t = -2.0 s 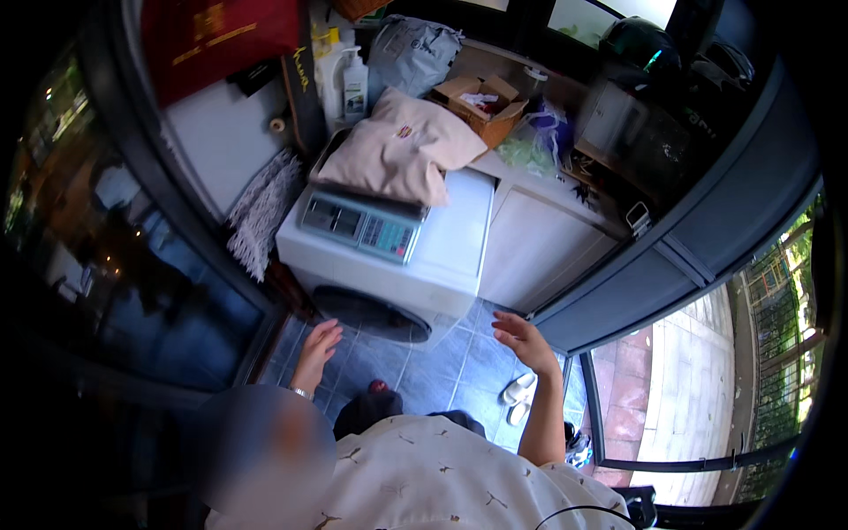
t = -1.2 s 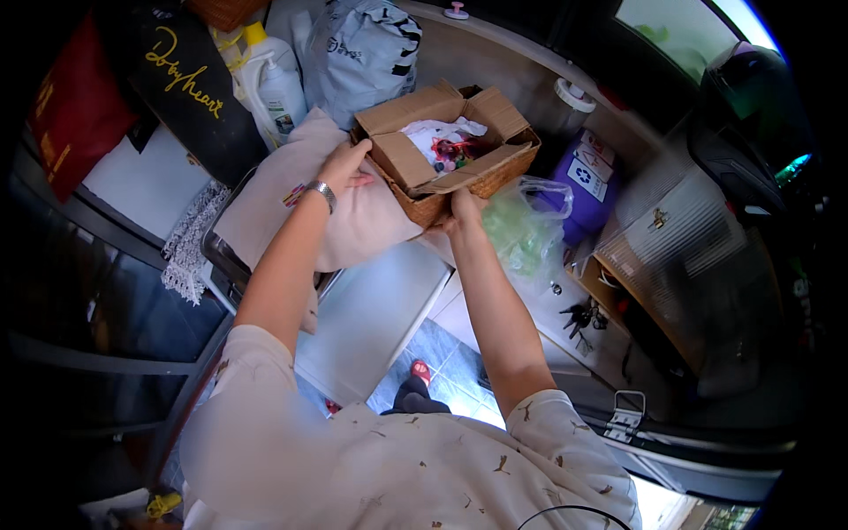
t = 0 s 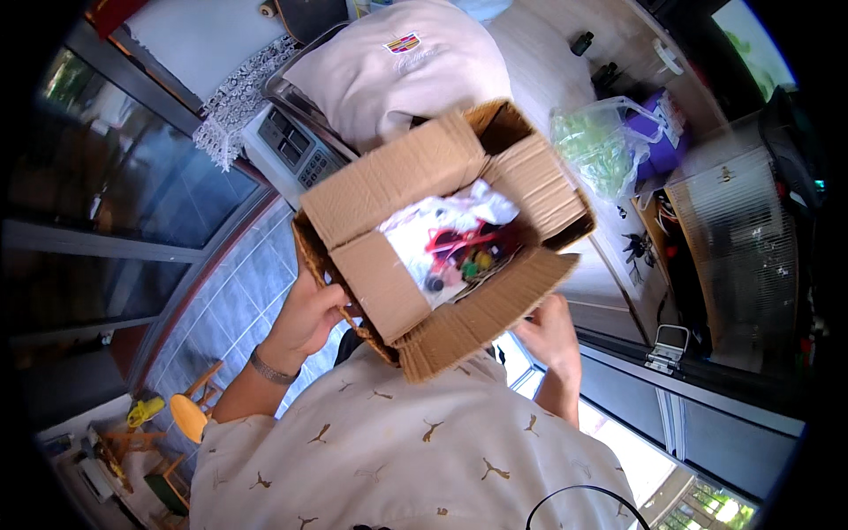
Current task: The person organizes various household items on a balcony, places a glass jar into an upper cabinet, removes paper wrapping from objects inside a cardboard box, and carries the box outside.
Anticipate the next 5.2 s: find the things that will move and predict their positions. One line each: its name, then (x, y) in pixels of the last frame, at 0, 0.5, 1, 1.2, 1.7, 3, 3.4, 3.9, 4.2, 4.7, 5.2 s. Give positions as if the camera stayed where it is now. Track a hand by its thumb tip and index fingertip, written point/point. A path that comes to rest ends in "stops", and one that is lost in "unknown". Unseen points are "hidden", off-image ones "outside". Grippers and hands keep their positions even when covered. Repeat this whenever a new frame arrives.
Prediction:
open cardboard box: (444, 241) (412, 257) (418, 266) (417, 265) (408, 271) (420, 268) stops
brown woven basket: (444, 241) (411, 254) (414, 241) stops
red sunglasses: (461, 241) (461, 241) (461, 241) (461, 241) (461, 241) (461, 241) (461, 241) (461, 241) (443, 266) (519, 129) (546, 75)
large paint-stained white paper: (431, 225) (431, 225) (406, 248) (401, 254) (417, 267) (421, 231) (449, 184) (428, 174) (426, 172) (427, 179) (421, 173)
left hand: (348, 297)/(325, 227) (342, 289)/(300, 242) (401, 301)/(379, 256) (373, 321)/(355, 271) (347, 343)/(310, 301) (377, 333)/(381, 324) (376, 299)/(369, 278) (390, 316)/(382, 297) (404, 295)/(395, 269) (409, 294)/(413, 251) (428, 249)/(448, 206)
right hand: (495, 315)/(503, 296) (507, 255)/(505, 248) (437, 232)/(425, 233) (449, 227)/(439, 228) (447, 267)/(435, 259) (436, 281)/(429, 259) (448, 240)/(449, 232) (456, 196)/(462, 160) (457, 262)/(430, 249) (526, 117)/(518, 90) (551, 72)/(542, 64)

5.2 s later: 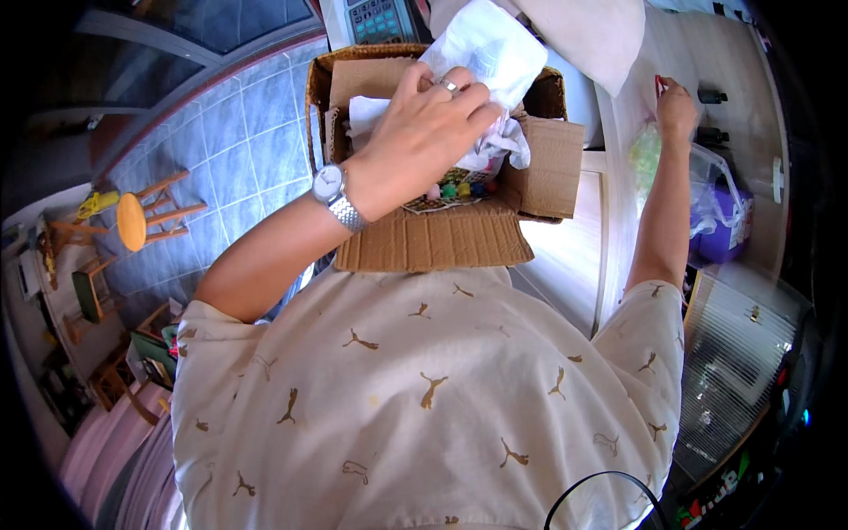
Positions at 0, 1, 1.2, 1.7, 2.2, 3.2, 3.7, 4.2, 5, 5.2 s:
large paint-stained white paper: (484, 77) (431, 200) (425, 211) (428, 220) (412, 223) (489, 122) (545, 109) (450, 119) (469, 107) (481, 69)
small crumpled white tissue: hidden (363, 125) (363, 125) (363, 125) (353, 121) (331, 112) (357, 93) (357, 267) (349, 192) (349, 192)
strips of colorful mini paint pots: hidden hidden hidden hidden hidden hidden hidden (461, 183) (445, 141) (403, 133)
left hand: (446, 147)/(498, 115) (404, 249)/(429, 155) (399, 253)/(429, 169) (406, 249)/(416, 173) (391, 156)/(376, 141) (321, 121)/(330, 98) (337, 111)/(348, 88) (417, 120)/(437, 115) (295, 93)/(313, 80) (238, 51)/(267, 33)
right hand: (668, 88)/(664, 76) (429, 238)/(415, 195) (430, 248)/(415, 215) (440, 268)/(415, 210) (451, 269)/(422, 212) (527, 130)/(527, 111) (588, 116)/(569, 95) (487, 141)/(487, 103) (653, 114)/(640, 80) (671, 113)/(651, 70)

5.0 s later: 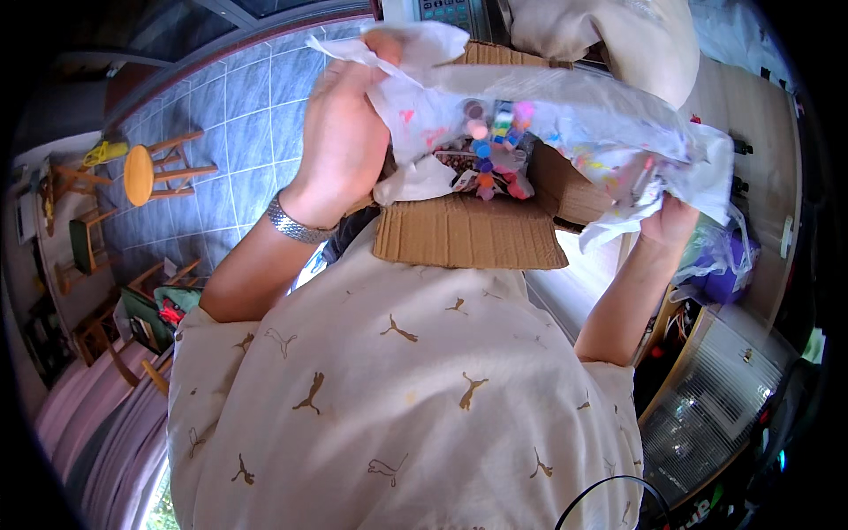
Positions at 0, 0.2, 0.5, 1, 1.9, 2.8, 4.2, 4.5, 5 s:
open cardboard box: (477, 166) (477, 166) (477, 166) (477, 166) (477, 166) (465, 146) (470, 152) (477, 146) (532, 149)
brown woven basket: (485, 129) (485, 129) (485, 129) (485, 129) (485, 129) (485, 129) (485, 129) (534, 138) (538, 135)
large paint-stained white paper: (543, 119) (575, 90) (610, 99) (657, 114) (637, 164) (549, 160) (577, 207) (604, 215) (602, 210)
small crumpled white tissue: (416, 179) (416, 179) (416, 179) (472, 150) (319, 136) hidden hidden hidden hidden
strips of colorful mini paint pots: (493, 143) (455, 125) stops
left hand: (376, 64)/(399, 55) outside (604, 62)/(641, 47) (430, 141)/(451, 129) (354, 163)/(363, 140) (387, 150)/(334, 85) (358, 153)/(357, 107) (350, 151)/(355, 100) (387, 145)/(366, 61)
right hand: (695, 159)/(687, 124) (713, 163)/(702, 120) (589, 76)/(608, 37) (628, 84)/(650, 54) (627, 150)/(639, 126) (520, 143)/(525, 110) (567, 211)/(571, 185) (602, 205)/(610, 193) (596, 196)/(601, 183)

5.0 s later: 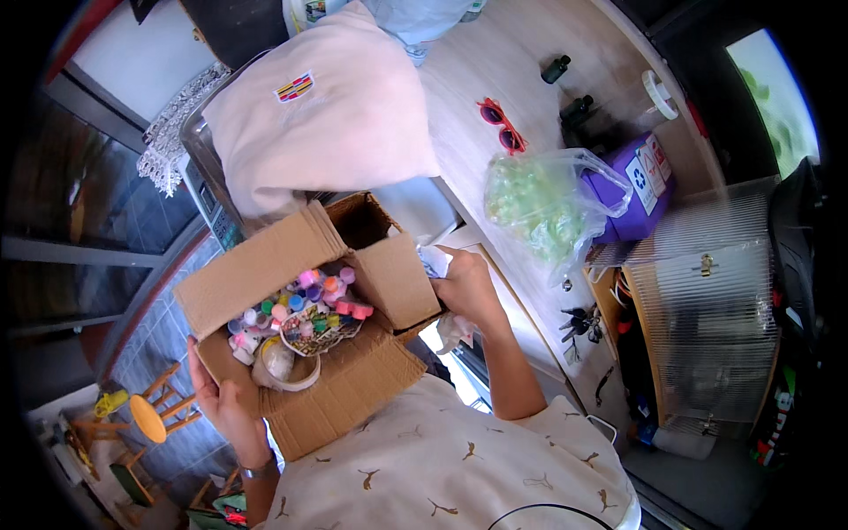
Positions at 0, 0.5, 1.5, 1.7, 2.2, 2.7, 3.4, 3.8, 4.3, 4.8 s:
open cardboard box: (307, 325) (305, 331) (184, 467) (209, 471) (283, 492) (277, 487) (369, 470) (325, 452) (317, 424) (339, 423)
brown woven basket: (364, 258) (389, 262) (341, 273) (314, 320) (314, 320) hidden hidden hidden hidden hidden
large paint-stained white paper: (444, 285) (454, 286) (468, 237) (454, 237) (188, 425) (205, 510) (180, 397) (148, 381) (107, 448) (106, 459)
left hand: (234, 381)/(194, 335) (230, 388)/(179, 347) (193, 518)/(181, 503) outside/(221, 515) (315, 527)/(293, 522) (328, 506)/(330, 510) (395, 466)/(425, 489) (349, 433)/(386, 465) (341, 385)/(369, 412) (353, 368)/(369, 381)
right hand: (428, 279)/(427, 263) (431, 275)/(426, 259) (439, 233)/(468, 199) (428, 229)/(463, 176) (185, 431)/(159, 412) (195, 521)/(191, 506) (184, 417)/(186, 425) (148, 395)/(148, 406) (104, 462)/(79, 471) unknown

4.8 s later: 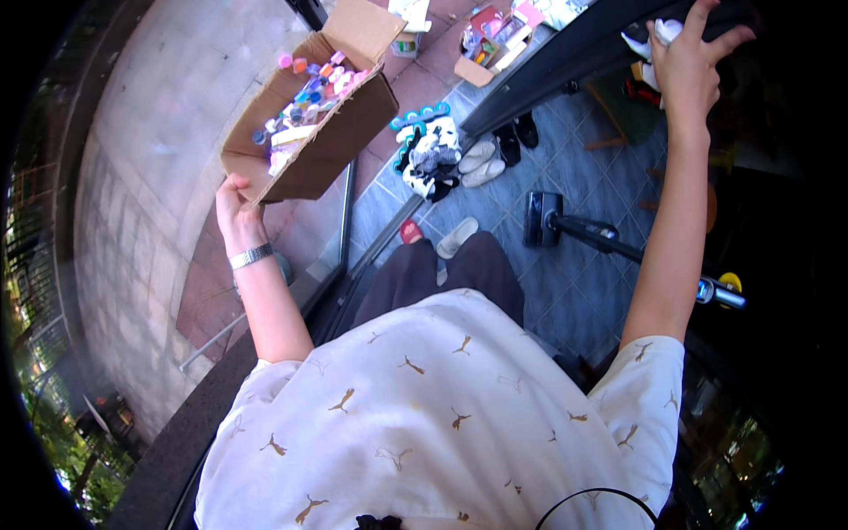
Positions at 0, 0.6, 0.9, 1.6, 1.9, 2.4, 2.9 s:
open cardboard box: (311, 113) (272, 73) (282, 26) (265, 24) (277, 23) (276, 33) (254, 47)
large paint-stained white paper: (653, 46) (660, 35) outside outside outside outside hidden
left hand: (243, 176)/(246, 162) (227, 156)/(224, 145) (224, 74)/(214, 62) (229, 57)/(212, 54) (230, 49)/(216, 45) (239, 39)/(230, 48) (223, 58)/(226, 63)

